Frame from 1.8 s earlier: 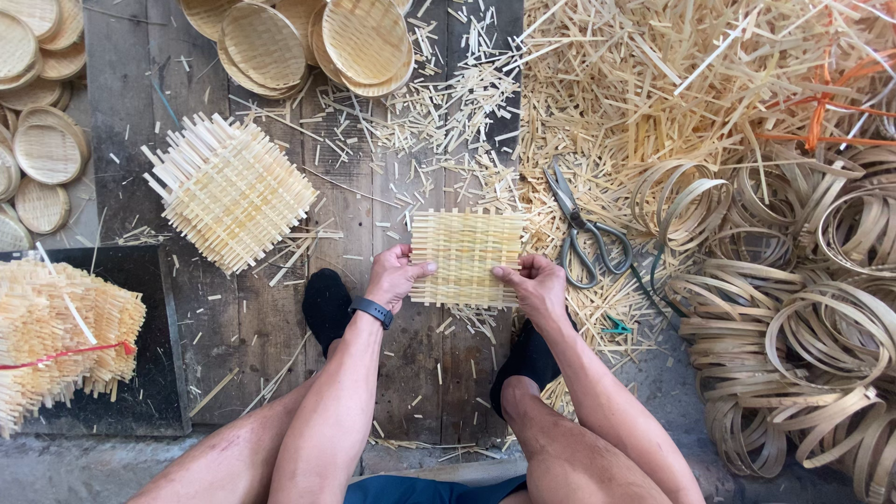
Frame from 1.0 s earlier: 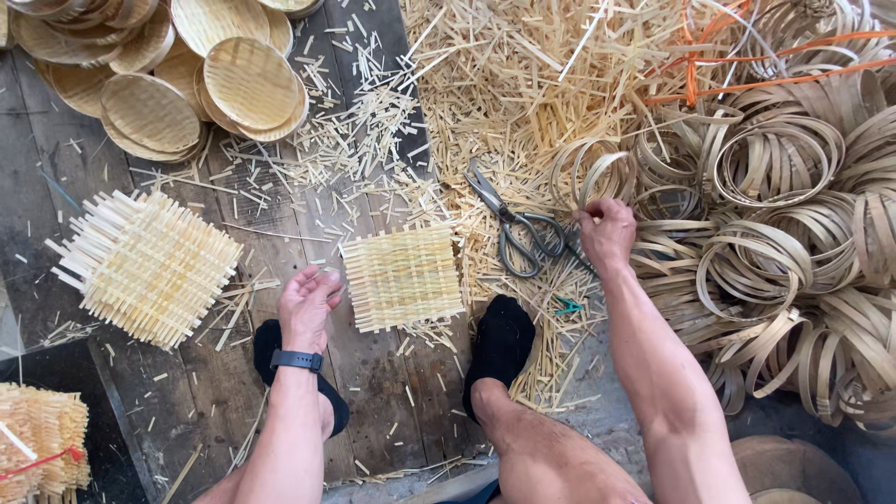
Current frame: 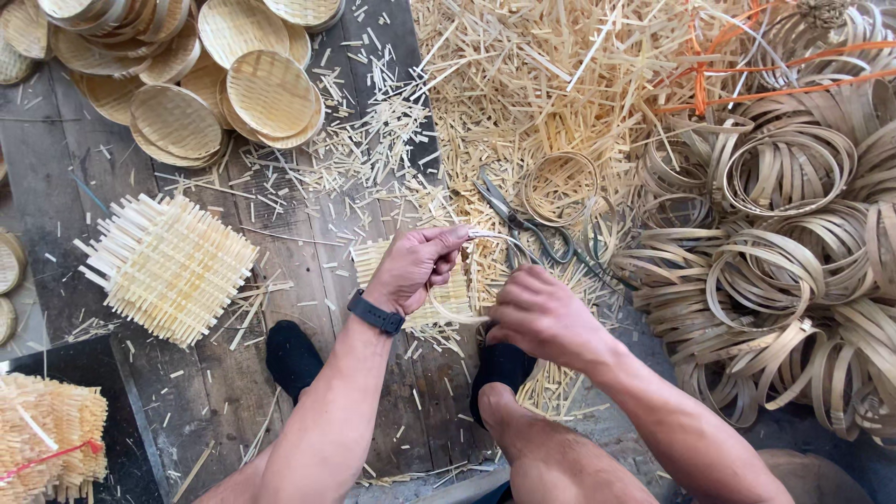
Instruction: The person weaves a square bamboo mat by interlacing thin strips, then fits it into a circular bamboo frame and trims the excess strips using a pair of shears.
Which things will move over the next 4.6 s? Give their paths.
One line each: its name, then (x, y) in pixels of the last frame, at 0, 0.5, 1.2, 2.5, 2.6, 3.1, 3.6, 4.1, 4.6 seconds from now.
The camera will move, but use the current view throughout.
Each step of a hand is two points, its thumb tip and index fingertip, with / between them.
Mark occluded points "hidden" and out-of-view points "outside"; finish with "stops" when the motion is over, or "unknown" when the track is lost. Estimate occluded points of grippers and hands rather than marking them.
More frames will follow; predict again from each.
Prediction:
thin bamboo ring: (476, 277) (467, 273) (454, 334) (408, 337) (406, 324) (411, 283) (417, 275) stops
left hand: (458, 229)/(465, 241) (429, 240)/(443, 239) (430, 236)/(444, 285) (390, 257)/(376, 280) (383, 253)/(381, 278) (384, 272)/(378, 262) stops
right hand: (497, 326)/(494, 311) (580, 218)/(581, 224) (458, 297)/(439, 283) (442, 259)/(462, 296) (450, 245)/(450, 282) (450, 262)/(455, 255) stops

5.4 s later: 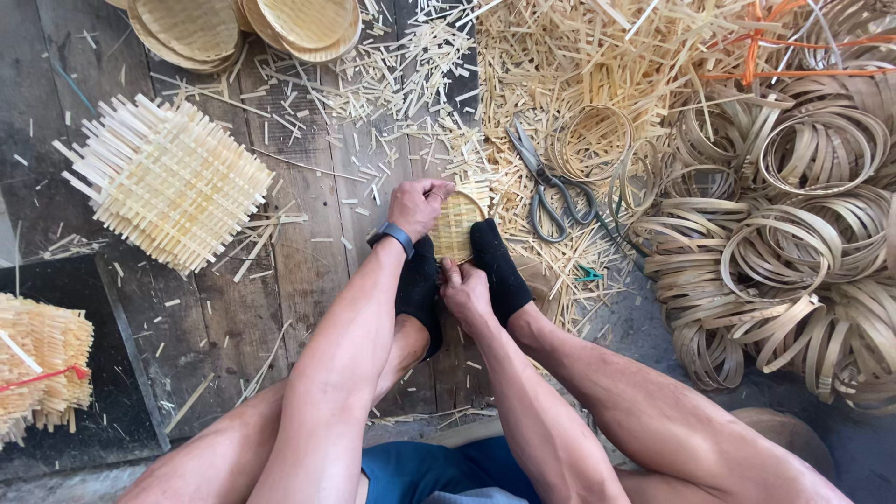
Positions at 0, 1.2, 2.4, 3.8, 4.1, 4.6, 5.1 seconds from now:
square woven bamboo mat: (454, 224) (438, 226) (451, 204) (458, 223) stops
thin bamboo ring: (454, 228) (438, 229) (453, 208) (458, 224) stops
large metal shears: (547, 183) (547, 183) (526, 217) (517, 215) (526, 216) (515, 214) (512, 211)
round wooden disc with block handle: hidden (438, 227) (453, 210) (458, 225) stops
left hand: (450, 187)/(445, 186) (434, 263)/(439, 257) (468, 230)/(459, 196) (474, 239)/(475, 212) (465, 239)/(468, 212) (461, 242)/(462, 210) (475, 241)/(473, 205)
right hand: (442, 260)/(440, 277) (585, 233)/(589, 232) (528, 234)/(553, 220) (528, 230)/(554, 209) (540, 231)/(564, 207) (526, 227)/(548, 207) (531, 230)/(548, 208)

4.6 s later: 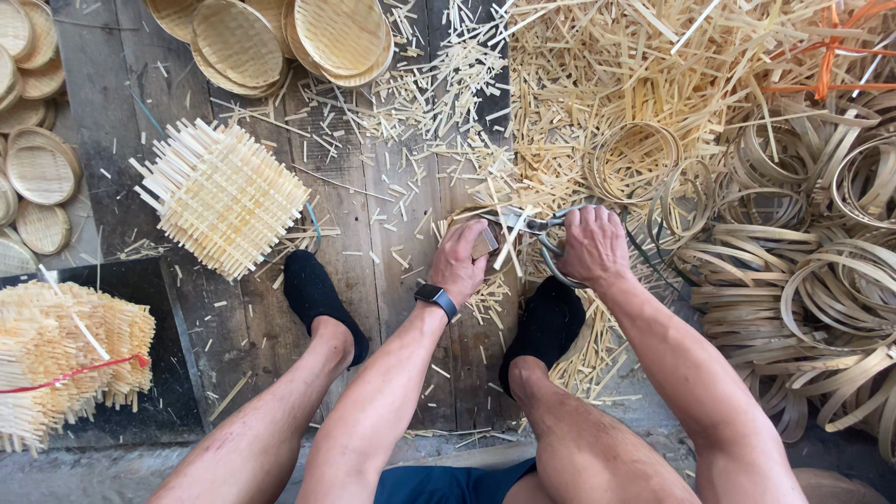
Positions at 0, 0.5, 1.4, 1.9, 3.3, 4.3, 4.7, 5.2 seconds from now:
square woven bamboo mat: (475, 241) (478, 238) (480, 241) (478, 243) (479, 246) (494, 252) (488, 248) (484, 244)
thin bamboo ring: (475, 241) (478, 239) (480, 241) (478, 243) (479, 246) (494, 251) (488, 246) (484, 242)
large metal shears: (543, 228) (540, 224) (546, 228) (549, 220) (545, 233) (581, 217) stops
round wooden disc with block handle: (477, 242) (479, 239) (482, 243) (479, 243) (480, 248) (495, 254) (488, 245) (484, 242)
left hand: (483, 256)/(484, 224) (497, 255)/(495, 219) (476, 264)/(498, 229) (477, 265)/(501, 246) (481, 264)/(502, 250) (472, 234)/(465, 226) (450, 247)/(455, 244) (470, 262)/(474, 264)
right hand: (555, 242)/(582, 221) (561, 245)/(582, 222) (569, 243)/(590, 229) (559, 239)/(592, 219) (566, 245)/(586, 239) (516, 229)/(521, 226) (517, 261)/(518, 263) (507, 260)/(514, 262)

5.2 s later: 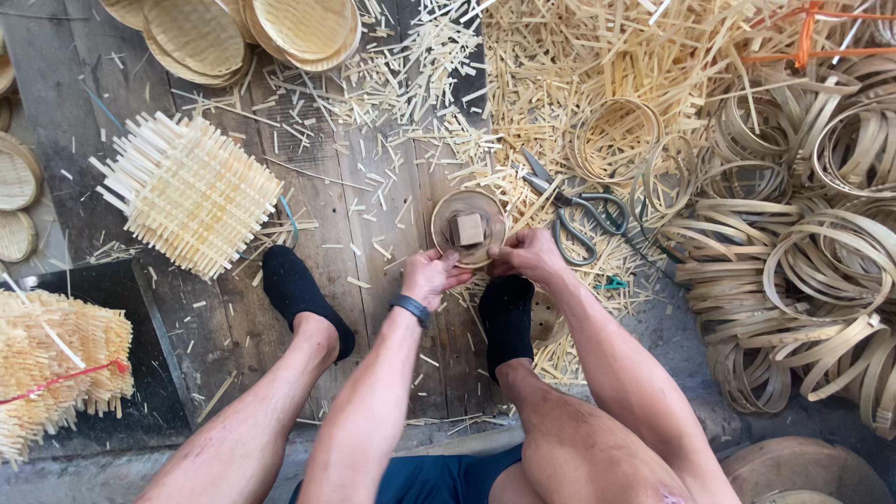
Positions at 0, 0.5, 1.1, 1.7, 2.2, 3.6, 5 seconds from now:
square woven bamboo mat: (468, 230) (451, 237) (455, 244) (413, 224) hidden hidden hidden
thin bamboo ring: (468, 228) (451, 236) (455, 244) (413, 224) hidden hidden hidden
round wooden disc with block handle: (468, 228) (451, 236) (455, 244) (477, 228) (481, 227) hidden hidden
left hand: (455, 248)/(459, 251) (423, 253)/(415, 241) (427, 198)/(431, 211) (393, 181)/(394, 188) (377, 111)/(403, 141) (440, 264)/(455, 242) (419, 164)/(432, 175)
right hand: (491, 245)/(498, 246) (489, 230)/(488, 220) (459, 280)/(454, 223) (476, 253)/(486, 208) (480, 244)/(493, 207) (497, 201)/(489, 204) (549, 237)/(537, 235)

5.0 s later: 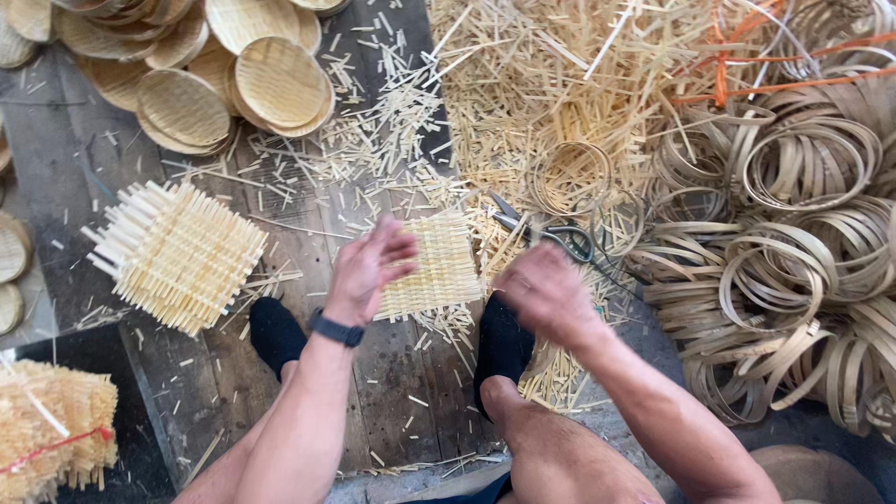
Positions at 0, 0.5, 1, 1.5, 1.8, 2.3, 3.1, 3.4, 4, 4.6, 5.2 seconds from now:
thin bamboo ring: hidden (458, 321) (465, 332) (447, 296) (446, 302) (448, 320) (420, 265) (420, 255) (424, 260) stops
left hand: (387, 225)/(401, 233) (422, 258)/(442, 282) (406, 250)/(424, 299) (406, 254)/(417, 269) (416, 253)/(406, 274) (422, 270)/(413, 292) (385, 255)/(382, 253) (390, 255)/(385, 252) (391, 257)/(386, 253) (392, 254)/(383, 250) (423, 234)/(420, 222)
right hand: (512, 282)/(502, 282) (446, 289)/(432, 269) (446, 298)/(440, 291) (484, 248)/(474, 272) (471, 251)/(492, 281) (451, 262)/(472, 287) (453, 243)/(460, 240) (455, 244)/(460, 237) (456, 249)/(459, 240) (456, 250)/(462, 241) (422, 285)/(421, 309)

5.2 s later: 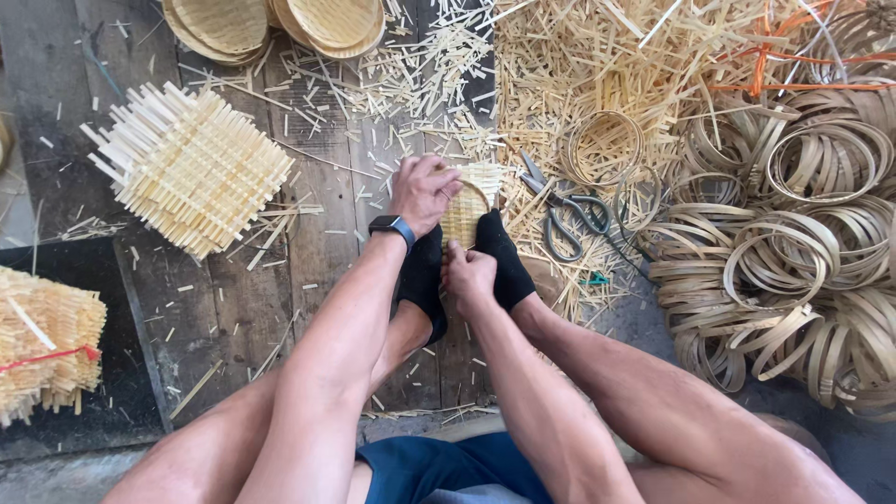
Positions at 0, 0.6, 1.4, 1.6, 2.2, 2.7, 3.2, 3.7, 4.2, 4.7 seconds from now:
thin bamboo ring: (456, 216) (456, 209) (448, 219) (453, 216) (465, 197) (474, 198) (475, 203) stops
large metal shears: (554, 202) (554, 202) (554, 202) (557, 200) (560, 216) (545, 205) (539, 199) stops
round wooden disc with block handle: hidden hidden (448, 217) (455, 216) (466, 196) (476, 198) stops
left hand: (458, 186)/(455, 174) (452, 170)/(446, 172) (443, 256)/(446, 257) (462, 239)/(445, 211) (473, 210)/(472, 166) (475, 218)/(479, 181) (488, 217)/(488, 182) (473, 223)/(483, 189) (479, 223)/(470, 179) (461, 222)/(482, 190)
right hand: (449, 239)/(444, 262) (482, 198)/(485, 208) (597, 232)/(601, 232) (569, 246)/(590, 215) (564, 242)/(585, 222) (558, 219)/(579, 207) (548, 217)/(578, 200) (555, 209)/(573, 198) (565, 204)/(580, 197) (553, 216)/(580, 198)

